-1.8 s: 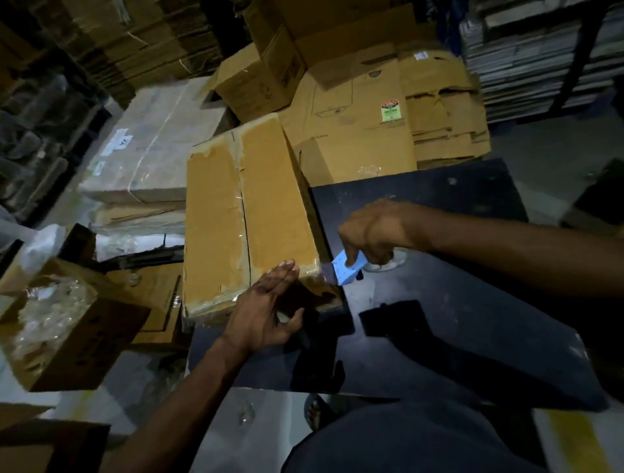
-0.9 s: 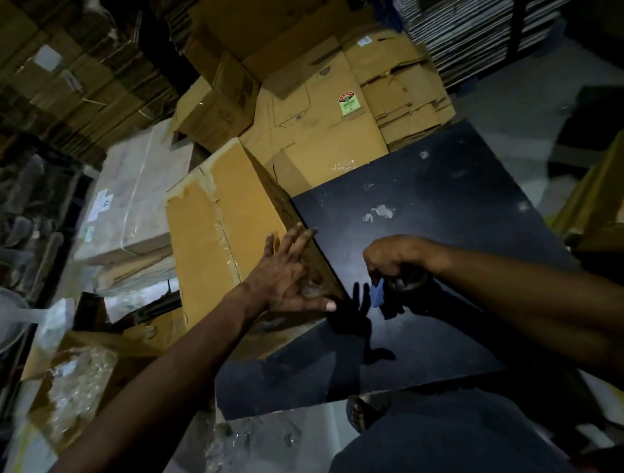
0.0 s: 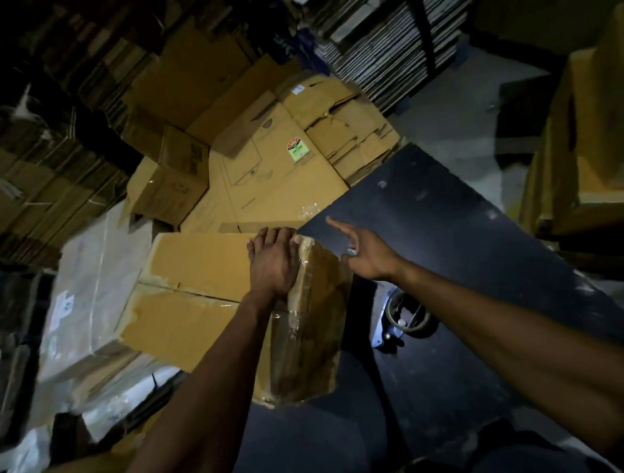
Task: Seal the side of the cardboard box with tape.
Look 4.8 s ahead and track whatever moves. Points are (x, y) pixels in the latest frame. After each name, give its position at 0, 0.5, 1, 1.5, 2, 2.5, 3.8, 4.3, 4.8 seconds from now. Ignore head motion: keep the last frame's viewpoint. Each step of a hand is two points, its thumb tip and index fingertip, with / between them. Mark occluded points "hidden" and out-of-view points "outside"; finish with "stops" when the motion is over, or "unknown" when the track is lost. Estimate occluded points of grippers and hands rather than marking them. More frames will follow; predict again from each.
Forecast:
long taped cardboard box: (239, 307) (233, 304) (233, 301) (237, 302) (238, 300) (233, 310) hidden (226, 332) (228, 324)
left hand: (293, 233)/(293, 234) (292, 231)/(295, 231) (293, 231)/(296, 229) (293, 229)/(295, 220) (265, 307)/(264, 288) (282, 389)/(274, 344) unknown
right hand: (338, 256)/(327, 218) (340, 288)/(319, 247) (312, 238)/(313, 231) (317, 251)/(308, 223) (306, 251)/(292, 211) (313, 301)/(296, 226) unknown

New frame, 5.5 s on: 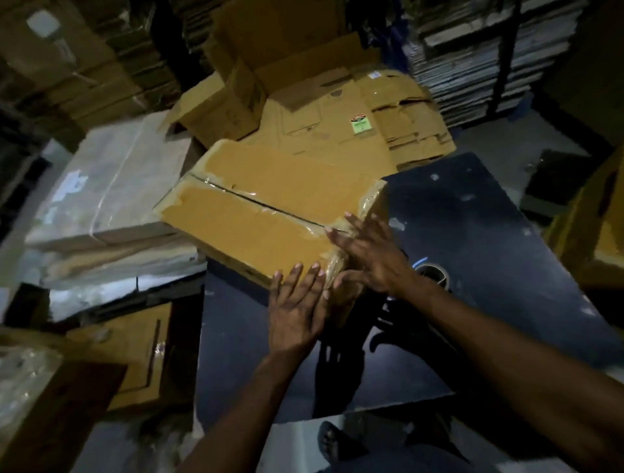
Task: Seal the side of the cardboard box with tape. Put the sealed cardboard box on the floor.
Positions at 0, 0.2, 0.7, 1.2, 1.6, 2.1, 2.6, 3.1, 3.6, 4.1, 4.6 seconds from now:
long taped cardboard box: (273, 215) (268, 219) (270, 216) (286, 238) (289, 242) (267, 215) (375, 58) outside outside outside outside
left hand: (319, 287)/(319, 267) (312, 289)/(313, 269) (318, 284)/(309, 265) (285, 315)/(280, 307) (226, 242)/(197, 245) (211, 206)/(206, 213) (312, 35)/(303, 46) outside outside outside outside
right hand: (337, 265)/(331, 225) (333, 259)/(321, 238) (336, 256)/(321, 231) (323, 306)/(316, 289) (304, 197)/(322, 167) (270, 163)/(288, 136) outside outside outside outside outside

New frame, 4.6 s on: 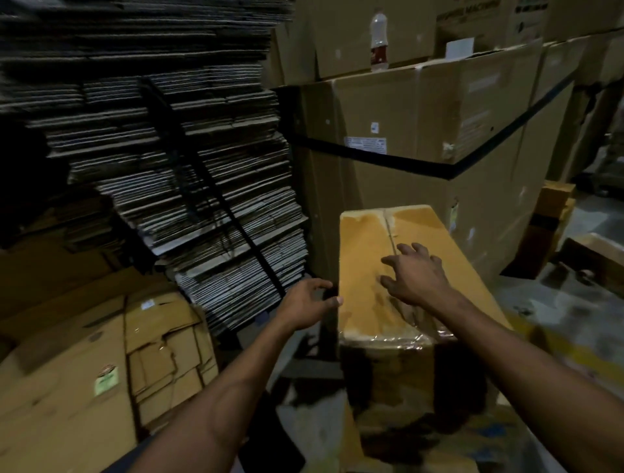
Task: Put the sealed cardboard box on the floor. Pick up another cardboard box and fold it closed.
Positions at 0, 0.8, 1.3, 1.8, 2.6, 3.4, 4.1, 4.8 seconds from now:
left hand: (344, 295)/(331, 283) outside outside outside outside outside outside outside
right hand: (376, 273)/(382, 256) outside outside outside outside outside outside outside

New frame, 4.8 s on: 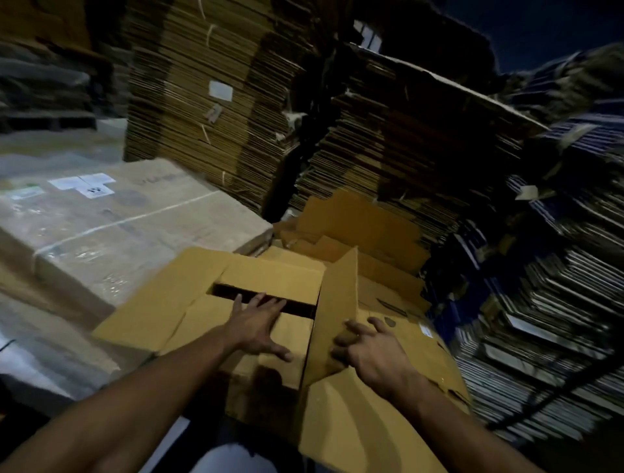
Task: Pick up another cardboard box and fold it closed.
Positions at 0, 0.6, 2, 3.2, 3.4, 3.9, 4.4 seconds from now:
printed cardboard box with torn flap: (258, 336) (346, 415) outside outside outside outside outside
left hand: (295, 354)/(284, 295) (342, 335)/(304, 314) outside outside outside outside outside
right hand: (348, 349)/(333, 346) (425, 427)/(394, 401) outside outside outside outside (249, 376)/(276, 358)

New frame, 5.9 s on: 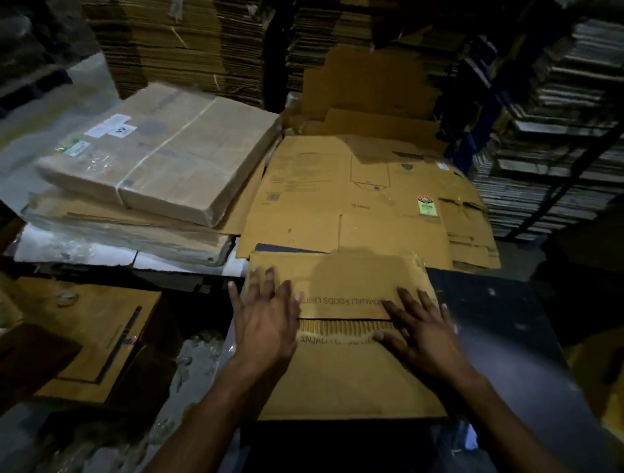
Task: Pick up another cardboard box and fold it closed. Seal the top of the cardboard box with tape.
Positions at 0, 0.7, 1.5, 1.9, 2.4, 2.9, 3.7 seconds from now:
blue tape dispenser with tape roll: (472, 439) (491, 423) (540, 390) (500, 310) (458, 295) (430, 299) (434, 293)
printed cardboard box with torn flap: (343, 336) (373, 318) (403, 321) (439, 351) (466, 380) (443, 361) (443, 361)
left hand: (295, 294)/(290, 278) (383, 300)/(375, 281) (423, 300)/(414, 283) (420, 292)/(424, 287) (395, 258)/(414, 275) (375, 266)/(385, 270) (303, 257)/(305, 274)
right hand: (382, 326)/(387, 291) (490, 373)/(478, 350) (549, 375)/(559, 371) (499, 312)/(492, 269) (464, 308)/(451, 261) (420, 316)/(413, 250) (441, 306)/(417, 272)

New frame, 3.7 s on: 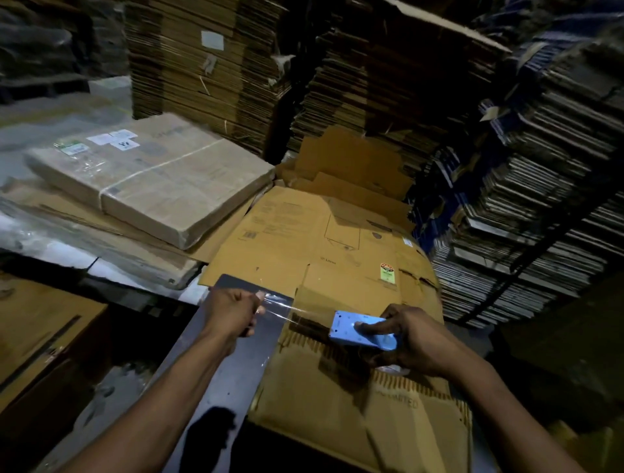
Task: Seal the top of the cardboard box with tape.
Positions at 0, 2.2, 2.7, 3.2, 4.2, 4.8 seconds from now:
blue tape dispenser with tape roll: (366, 337) hidden hidden (320, 341) (395, 379) (373, 374)
printed cardboard box with torn flap: (363, 390) hidden hidden (322, 362) (381, 392) (358, 394)

